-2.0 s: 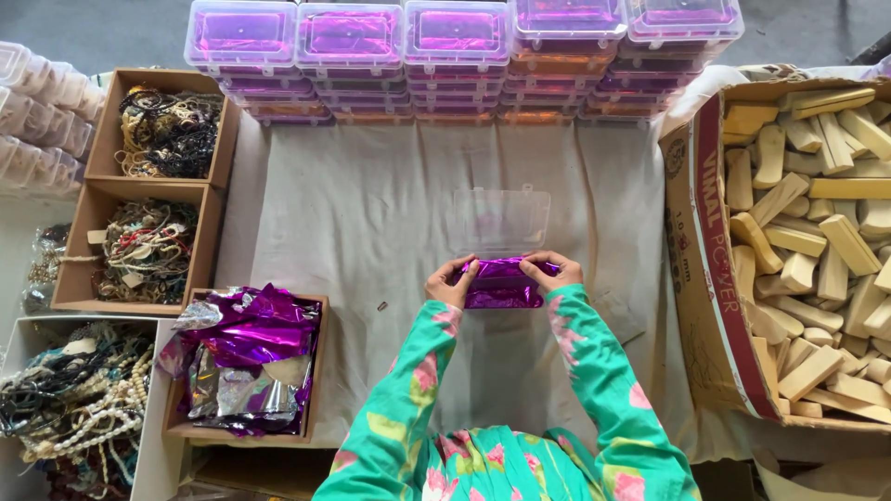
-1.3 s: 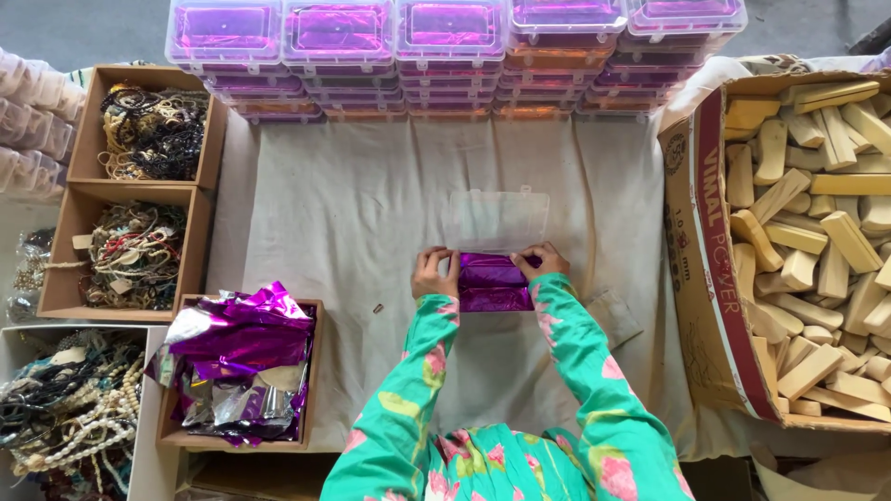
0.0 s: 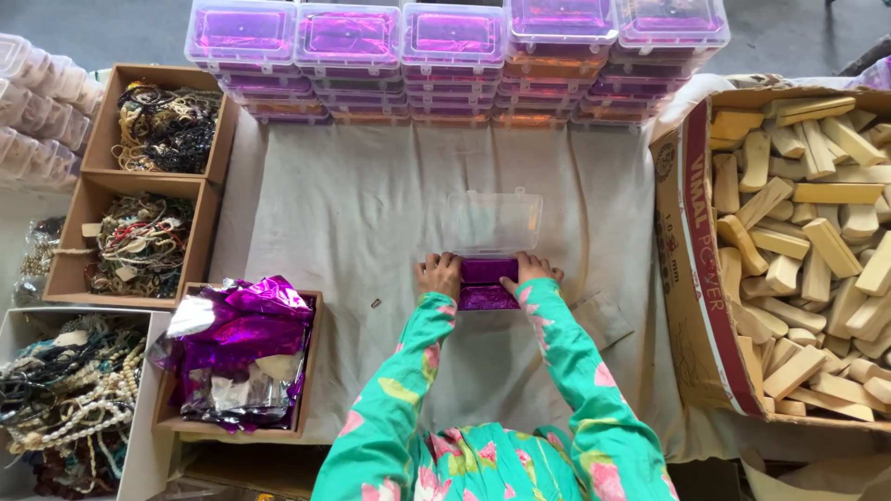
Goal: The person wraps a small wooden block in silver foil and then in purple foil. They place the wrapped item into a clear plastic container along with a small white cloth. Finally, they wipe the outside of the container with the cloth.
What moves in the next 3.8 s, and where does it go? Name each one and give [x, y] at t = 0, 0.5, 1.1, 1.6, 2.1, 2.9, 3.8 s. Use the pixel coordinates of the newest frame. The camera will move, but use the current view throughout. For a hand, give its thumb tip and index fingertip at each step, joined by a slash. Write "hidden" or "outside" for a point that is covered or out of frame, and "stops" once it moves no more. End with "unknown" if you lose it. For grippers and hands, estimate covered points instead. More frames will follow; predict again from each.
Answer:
left hand: [458, 270]/[460, 260] [460, 266]/[450, 255] [459, 268]/[453, 257] [468, 296]/[442, 266] [449, 285]/[445, 272] [448, 287]/[425, 266] [445, 291]/[426, 267]
right hand: [502, 282]/[514, 256] [519, 272]/[519, 251] [539, 261]/[547, 227] [551, 245]/[543, 246] [529, 283]/[533, 256] [514, 281]/[525, 256] [500, 298]/[508, 272]

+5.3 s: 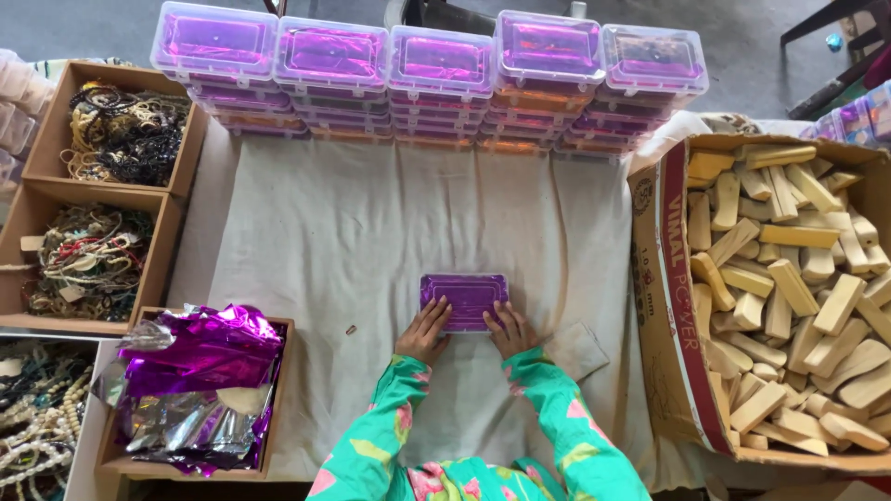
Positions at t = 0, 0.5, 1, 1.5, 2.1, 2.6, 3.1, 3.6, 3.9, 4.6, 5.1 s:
small white cloth: [576, 351] [576, 351] [575, 333] [458, 315] [480, 311] [470, 300] [442, 318] [473, 310] [498, 302] [490, 299] [482, 300]
left hand: [446, 338]/[450, 306] [448, 335]/[455, 301] [444, 366]/[449, 353] [422, 388]/[424, 378] [436, 341]/[425, 316] [434, 337]/[427, 320] [428, 338]/[416, 313] [429, 332]/[424, 319] stops
right hand: [492, 331]/[486, 311] [516, 356]/[535, 318] [560, 351]/[566, 337] [498, 307]/[501, 290] [464, 341]/[463, 322] [468, 325]/[460, 289] [434, 340]/[450, 303] [438, 328]/[450, 291] [473, 326]/[476, 291] [467, 312]/[473, 281] [467, 319]/[469, 286]

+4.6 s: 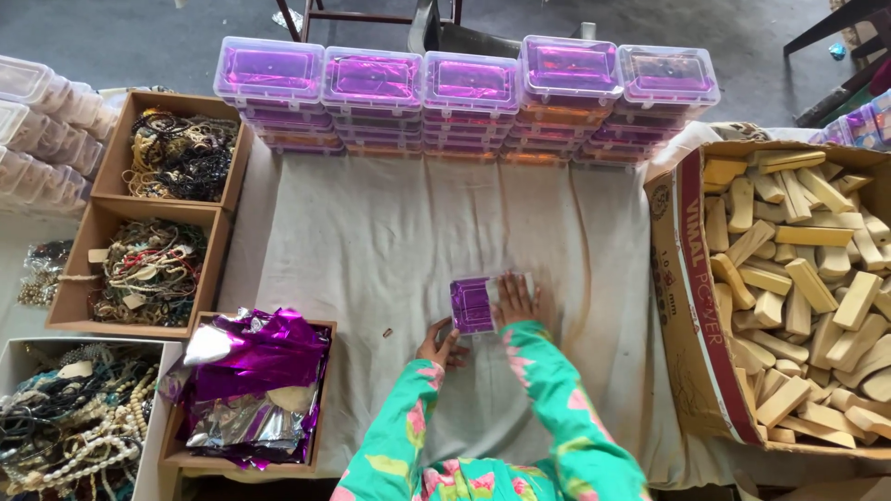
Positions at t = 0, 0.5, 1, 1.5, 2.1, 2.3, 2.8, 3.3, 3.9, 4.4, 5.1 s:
small white cloth: [512, 296] [504, 297] [481, 299] [475, 313] [463, 300] [479, 308] [473, 299] [520, 296] [470, 307] [511, 328] [509, 321]
left hand: [456, 330]/[450, 319] [455, 332]/[448, 320] [456, 334]/[450, 322] [454, 332]/[446, 316] [440, 330]/[449, 327] [442, 330]/[449, 321] [446, 331]/[451, 320] [449, 331]/[450, 323] [449, 349]/[454, 335] [451, 345]/[454, 331] [451, 338]/[453, 332]
right hand: [490, 310]/[495, 279] [491, 317]/[491, 285] [470, 312]/[473, 279] [459, 333]/[469, 299] [447, 317]/[454, 284] [469, 325]/[470, 292] [463, 315]/[468, 281] [499, 305]/[517, 273] [449, 339]/[457, 296] [513, 348]/[502, 320] [578, 317]/[588, 305]

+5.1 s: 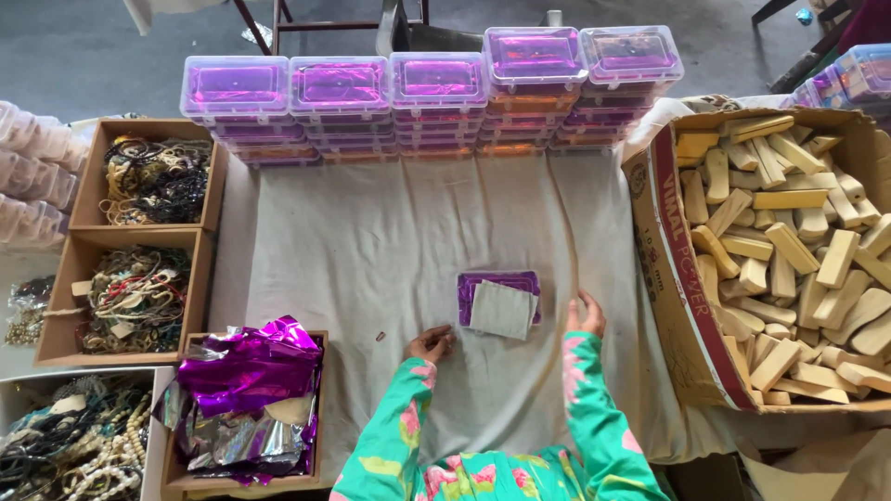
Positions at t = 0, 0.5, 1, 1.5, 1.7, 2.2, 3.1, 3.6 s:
clear plastic container with hinged lid: [498, 298] [502, 303] [495, 294] [497, 296] [494, 297] [491, 297] [496, 297] [479, 281]
small white cloth: [503, 310] [531, 309] [496, 307] [486, 297] [509, 309] [502, 287] [530, 305] [533, 326]
left hand: [446, 333]/[448, 326] [463, 325]/[451, 308] [462, 322]/[452, 307] [462, 323]/[451, 308] [462, 322]/[451, 309] [460, 321]/[450, 307] [464, 313]/[450, 304] [444, 279]/[406, 277]
right hand: [569, 300]/[578, 288] [496, 343]/[486, 315] [475, 330]/[475, 298] [468, 320]/[467, 289] [496, 326]/[490, 297] [485, 305]/[480, 275] [534, 316]/[536, 299] [543, 322]/[545, 310]

